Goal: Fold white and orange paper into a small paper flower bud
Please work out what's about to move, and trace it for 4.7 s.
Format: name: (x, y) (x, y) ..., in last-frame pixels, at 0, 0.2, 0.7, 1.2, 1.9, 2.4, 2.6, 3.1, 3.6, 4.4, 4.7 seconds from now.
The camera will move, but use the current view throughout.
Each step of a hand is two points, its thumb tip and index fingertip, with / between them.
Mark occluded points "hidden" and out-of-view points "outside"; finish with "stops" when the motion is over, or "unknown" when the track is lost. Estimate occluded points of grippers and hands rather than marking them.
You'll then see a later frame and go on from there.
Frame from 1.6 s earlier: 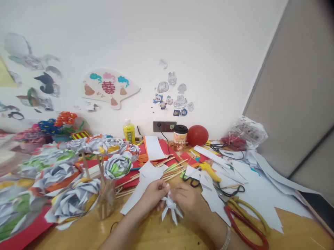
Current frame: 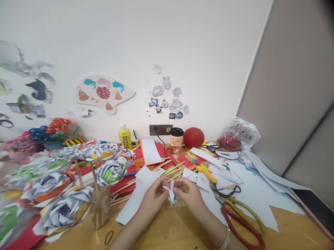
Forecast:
white and orange folded paper flower bud: (171, 193) (172, 191) (171, 194) (171, 206) (171, 209) (171, 208) (169, 211) (166, 207) (165, 204) (174, 195) (173, 197)
left hand: (170, 188)/(171, 183) (170, 189)/(172, 184) (170, 190)/(171, 191) (173, 195)/(169, 196) (170, 199)/(167, 201) (169, 202)/(168, 201) (166, 205)/(167, 204) (168, 189)/(169, 200) (168, 185)/(165, 195) (172, 193)/(172, 189) (171, 192)/(172, 192)
right hand: (174, 189)/(172, 185) (175, 188)/(173, 184) (174, 190)/(174, 189) (170, 196)/(176, 196) (171, 199)/(175, 201) (172, 202)/(173, 199) (172, 205)/(172, 204) (169, 199)/(166, 198) (169, 199)/(163, 199) (175, 187)/(174, 185) (173, 189)/(173, 188)

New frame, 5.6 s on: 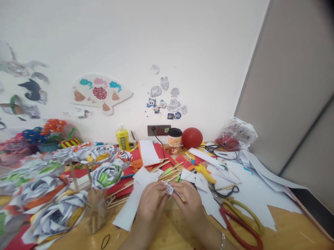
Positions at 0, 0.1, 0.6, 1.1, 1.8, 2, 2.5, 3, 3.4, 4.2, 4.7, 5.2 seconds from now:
white and orange folded paper flower bud: (170, 190) (170, 191) (172, 213) (168, 213) (166, 213) (165, 211) (164, 209) (163, 209) (163, 208) (169, 194) (170, 193) (170, 188)
left hand: (166, 194)/(168, 193) (166, 194)/(169, 194) (171, 204)/(167, 203) (169, 205)/(166, 203) (165, 195)/(166, 198) (167, 196)/(164, 201) (166, 189)/(160, 197) (167, 189)/(160, 196) (165, 188)/(160, 196) (167, 187)/(166, 183) (168, 191)/(170, 186) (168, 191)/(170, 192)
right hand: (174, 193)/(170, 191) (174, 193)/(171, 193) (173, 204)/(175, 201) (172, 204)/(173, 201) (168, 204)/(170, 205) (168, 203)/(167, 202) (165, 199)/(165, 208) (167, 203)/(165, 208) (168, 204)/(162, 206) (172, 189)/(172, 184) (173, 187)/(172, 186) (172, 189)/(173, 190)

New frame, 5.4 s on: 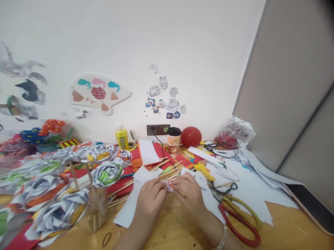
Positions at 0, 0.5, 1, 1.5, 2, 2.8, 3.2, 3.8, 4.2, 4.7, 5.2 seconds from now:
white and orange folded paper flower bud: (169, 187) (173, 207) (170, 208) (169, 209) (169, 208) (165, 206) (164, 204) (159, 197) (163, 196) (170, 190) (172, 188)
left hand: (166, 191)/(169, 192) (172, 197)/(169, 199) (170, 195)/(166, 198) (166, 199)/(166, 199) (167, 198)/(166, 200) (168, 189)/(165, 195) (165, 186)/(162, 191) (157, 180)/(154, 188) (160, 182)/(158, 188) (165, 187)/(167, 183) (169, 192)/(172, 182)
right hand: (173, 188)/(171, 192) (171, 198)/(176, 198) (171, 197)/(173, 194) (170, 201)/(172, 195) (171, 200)/(171, 195) (168, 196)/(165, 197) (168, 196)/(162, 194) (164, 200)/(157, 187) (170, 190)/(171, 175) (173, 184)/(171, 179) (175, 183)/(173, 180)

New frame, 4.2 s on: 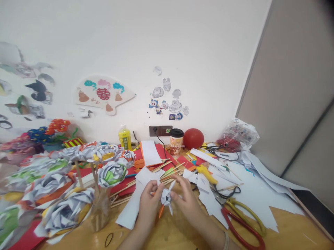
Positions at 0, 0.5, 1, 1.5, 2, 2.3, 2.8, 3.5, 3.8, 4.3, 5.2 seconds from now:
white and orange folded paper flower bud: (166, 197) (173, 192) (175, 190) (176, 190) (174, 191) (174, 198) (172, 212) (171, 208) (168, 207) (166, 204) (174, 198)
left hand: (163, 183)/(161, 190) (168, 189)/(169, 185) (172, 194)/(175, 184) (172, 196)/(177, 186) (170, 193)/(172, 189) (172, 191)/(170, 194) (172, 202)/(169, 202) (171, 193)/(167, 199) (169, 191)/(164, 198) (166, 189)/(162, 196) (173, 191)/(172, 192)
right hand: (173, 192)/(173, 176) (176, 186)/(174, 181) (178, 184)/(176, 182) (179, 184)/(177, 181) (176, 188)/(175, 189) (175, 191)/(177, 192) (174, 201)/(173, 199) (171, 198)/(168, 201) (171, 200)/(167, 206) (175, 206)/(162, 205) (174, 192)/(173, 185)

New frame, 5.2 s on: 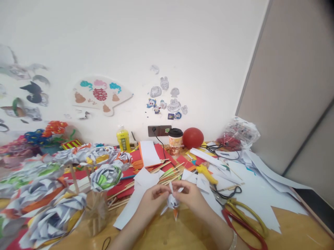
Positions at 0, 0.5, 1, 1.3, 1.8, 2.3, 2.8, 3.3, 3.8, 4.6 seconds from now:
white and orange folded paper flower bud: (172, 200) (171, 196) (171, 212) (170, 215) (169, 209) (168, 207) (164, 204) (162, 204) (167, 198) (173, 199)
left hand: (171, 193)/(171, 193) (169, 193)/(170, 194) (174, 200)/(170, 201) (171, 204)/(168, 205) (167, 192)/(170, 197) (168, 191)/(166, 198) (163, 188)/(163, 194) (162, 186)/(161, 193) (165, 183)/(166, 189) (171, 192)/(170, 190)
right hand: (172, 193)/(171, 186) (174, 194)/(169, 189) (172, 198)/(174, 197) (171, 204)/(173, 201) (171, 200)/(172, 199) (171, 198)/(167, 199) (167, 205)/(162, 201) (164, 206)/(159, 197) (176, 189)/(174, 187) (173, 190)/(172, 188)

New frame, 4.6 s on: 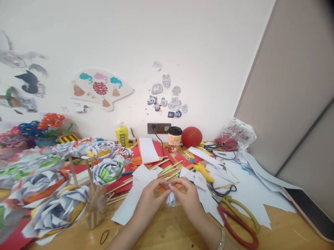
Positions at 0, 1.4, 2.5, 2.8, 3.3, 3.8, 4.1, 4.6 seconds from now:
white and orange folded paper flower bud: (171, 195) (168, 198) (169, 202) (170, 201) (170, 199) (171, 202) (170, 210) (169, 210)
left hand: (170, 189)/(168, 187) (167, 187)/(166, 189) (168, 194)/(167, 194) (168, 193)/(167, 194) (169, 193)/(168, 196) (170, 195)/(168, 197) (171, 201)/(167, 199) (166, 201)/(164, 203)
right hand: (172, 186)/(171, 184) (171, 189)/(170, 189) (170, 192)/(172, 190) (171, 192)/(173, 189) (171, 193)/(171, 190) (171, 194)/(172, 194) (170, 199)/(172, 197) (171, 198)/(170, 199)

